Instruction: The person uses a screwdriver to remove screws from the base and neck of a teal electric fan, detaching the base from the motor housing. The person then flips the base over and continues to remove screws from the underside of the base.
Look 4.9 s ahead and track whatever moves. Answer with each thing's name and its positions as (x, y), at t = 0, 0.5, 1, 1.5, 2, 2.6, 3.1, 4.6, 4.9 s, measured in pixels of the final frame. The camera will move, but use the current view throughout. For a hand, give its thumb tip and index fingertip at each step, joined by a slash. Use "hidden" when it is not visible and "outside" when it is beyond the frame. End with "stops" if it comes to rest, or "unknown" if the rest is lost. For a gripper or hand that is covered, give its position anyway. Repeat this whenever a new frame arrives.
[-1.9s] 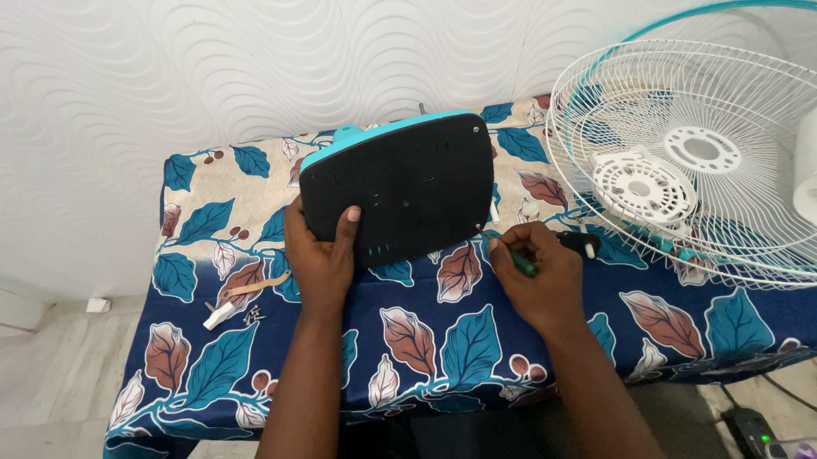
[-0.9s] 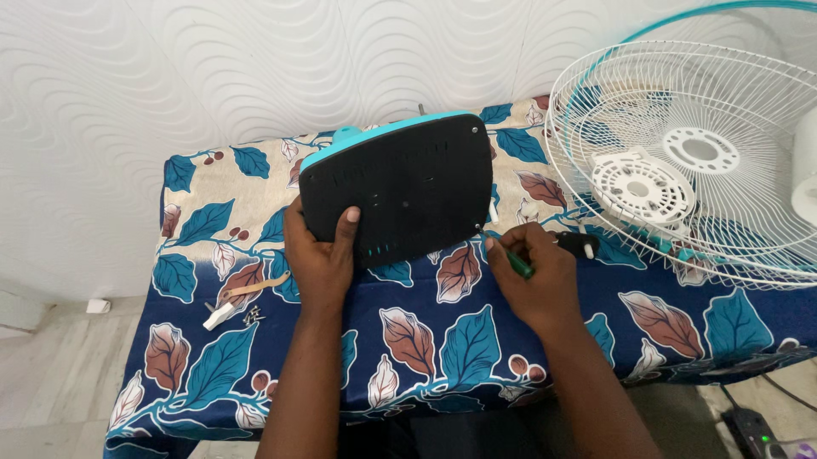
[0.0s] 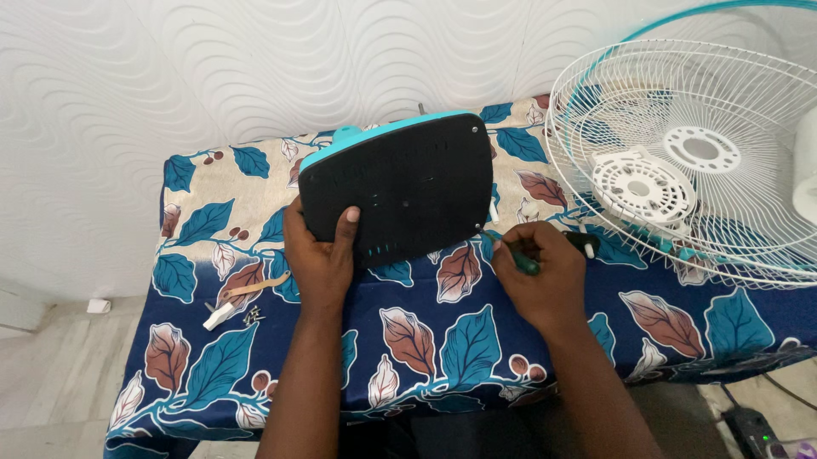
right hand: (497, 247)/(507, 239) (495, 250)/(507, 240) (498, 264)/(491, 249) (494, 242)/(515, 253) (498, 240)/(512, 249) (484, 244)/(486, 238) (487, 255)/(492, 246) (500, 244)/(504, 237) (502, 241)/(503, 233)

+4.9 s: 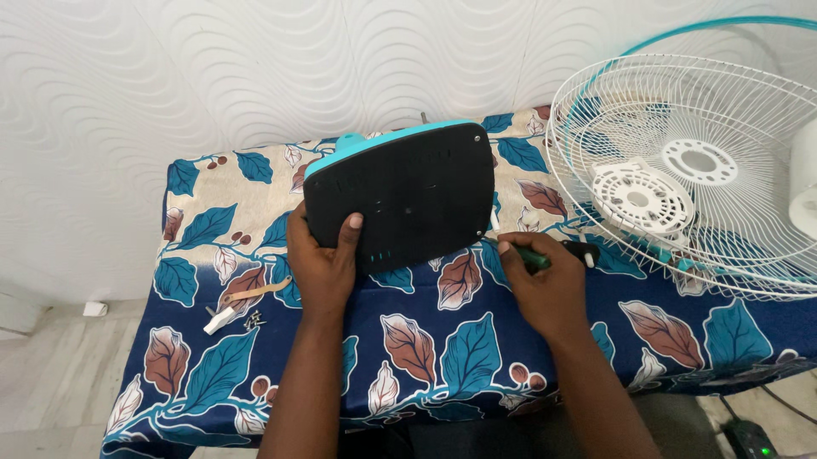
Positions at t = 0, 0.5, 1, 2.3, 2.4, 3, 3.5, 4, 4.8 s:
teal fan base with black underside: (401, 198) (400, 197) (397, 196) (385, 195) (386, 195) (387, 194) (379, 191) stops
green-handled screwdriver: (522, 252) (524, 246) (525, 221) (510, 200) (511, 202) (507, 209) (487, 216) stops
small silver screw: (480, 233) (479, 233) (477, 233) (469, 235) (470, 234) (465, 240) hidden hidden hidden
left hand: (359, 215)/(322, 200) (357, 214)/(323, 201) (352, 214)/(321, 196) (338, 208)/(297, 189) (341, 212)/(274, 195) (462, 246)/(455, 251) (461, 247)/(446, 251) (453, 248)/(442, 249) (439, 274)/(435, 257)
right hand: (502, 248)/(504, 240) (504, 244)/(511, 237) (505, 223)/(509, 221) (498, 202)/(496, 203) (499, 203)/(496, 203) (498, 205)/(493, 211) (475, 216)/(471, 222) (480, 220)/(475, 220) (480, 220)/(482, 218)

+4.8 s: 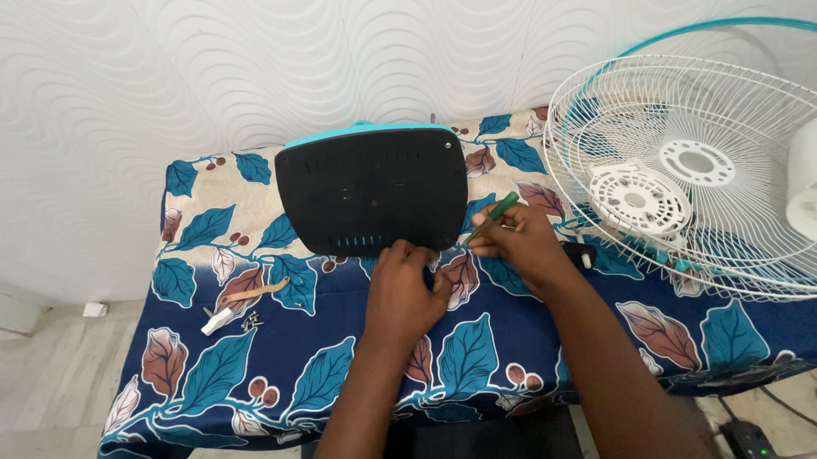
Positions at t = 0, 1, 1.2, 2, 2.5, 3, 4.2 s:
teal fan base with black underside: (371, 190) (371, 190) (371, 190) (371, 190) (386, 187) (396, 193) (398, 193)
green-handled screwdriver: (490, 217) (488, 220) (488, 220) (490, 217) (525, 199) (539, 198) (522, 168)
small silver screw: (448, 145) (448, 145) (448, 145) (448, 145) (448, 145) (448, 145) (475, 143)
left hand: (437, 275)/(433, 257) (298, 302)/(290, 301) (273, 307)/(264, 305) (309, 276)/(286, 264) (340, 193)/(307, 190) (354, 206)/(327, 201) (358, 209)/(325, 196)
right hand: (477, 220)/(480, 218) (473, 225)/(474, 225) (472, 225)/(474, 226) (473, 219)/(477, 223) (509, 195)/(506, 197) (530, 192)/(534, 188) (504, 152)/(511, 155)

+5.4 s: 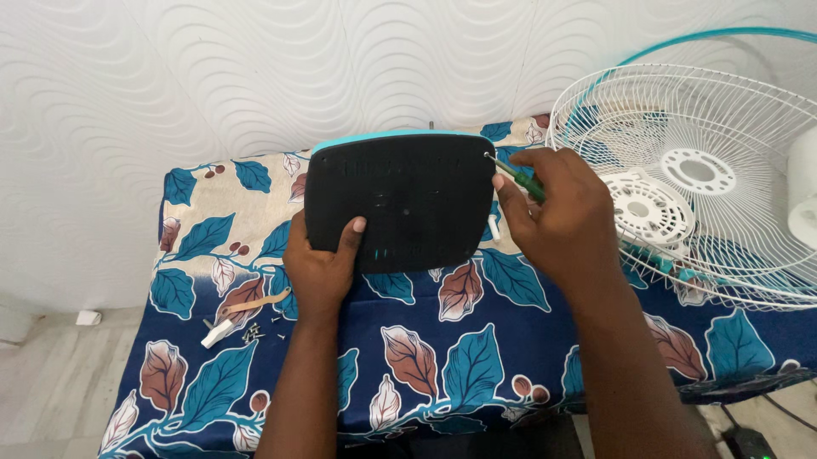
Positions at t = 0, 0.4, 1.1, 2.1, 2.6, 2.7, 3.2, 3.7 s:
teal fan base with black underside: (401, 201) (401, 200) (403, 200) (372, 208) stops
green-handled screwdriver: (521, 180) (522, 177) (520, 179) (498, 186) (505, 191) stops
small silver screw: (486, 154) (487, 153) (486, 148) (451, 161) (451, 161) (457, 163) hidden hidden
left hand: (362, 219)/(329, 207) (343, 217)/(328, 209) (315, 223)/(333, 218) (294, 224)/(276, 208) (445, 181)/(437, 163) (453, 173)/(447, 154) (459, 165)/(449, 158) (461, 147)/(440, 167)
right hand: (497, 178)/(517, 165) (513, 179)/(516, 171) (511, 179)/(504, 162) (472, 195)/(485, 200) (469, 206)/(493, 204) (471, 207)/(494, 203) (468, 206)/(491, 201) (472, 200)/(494, 196)

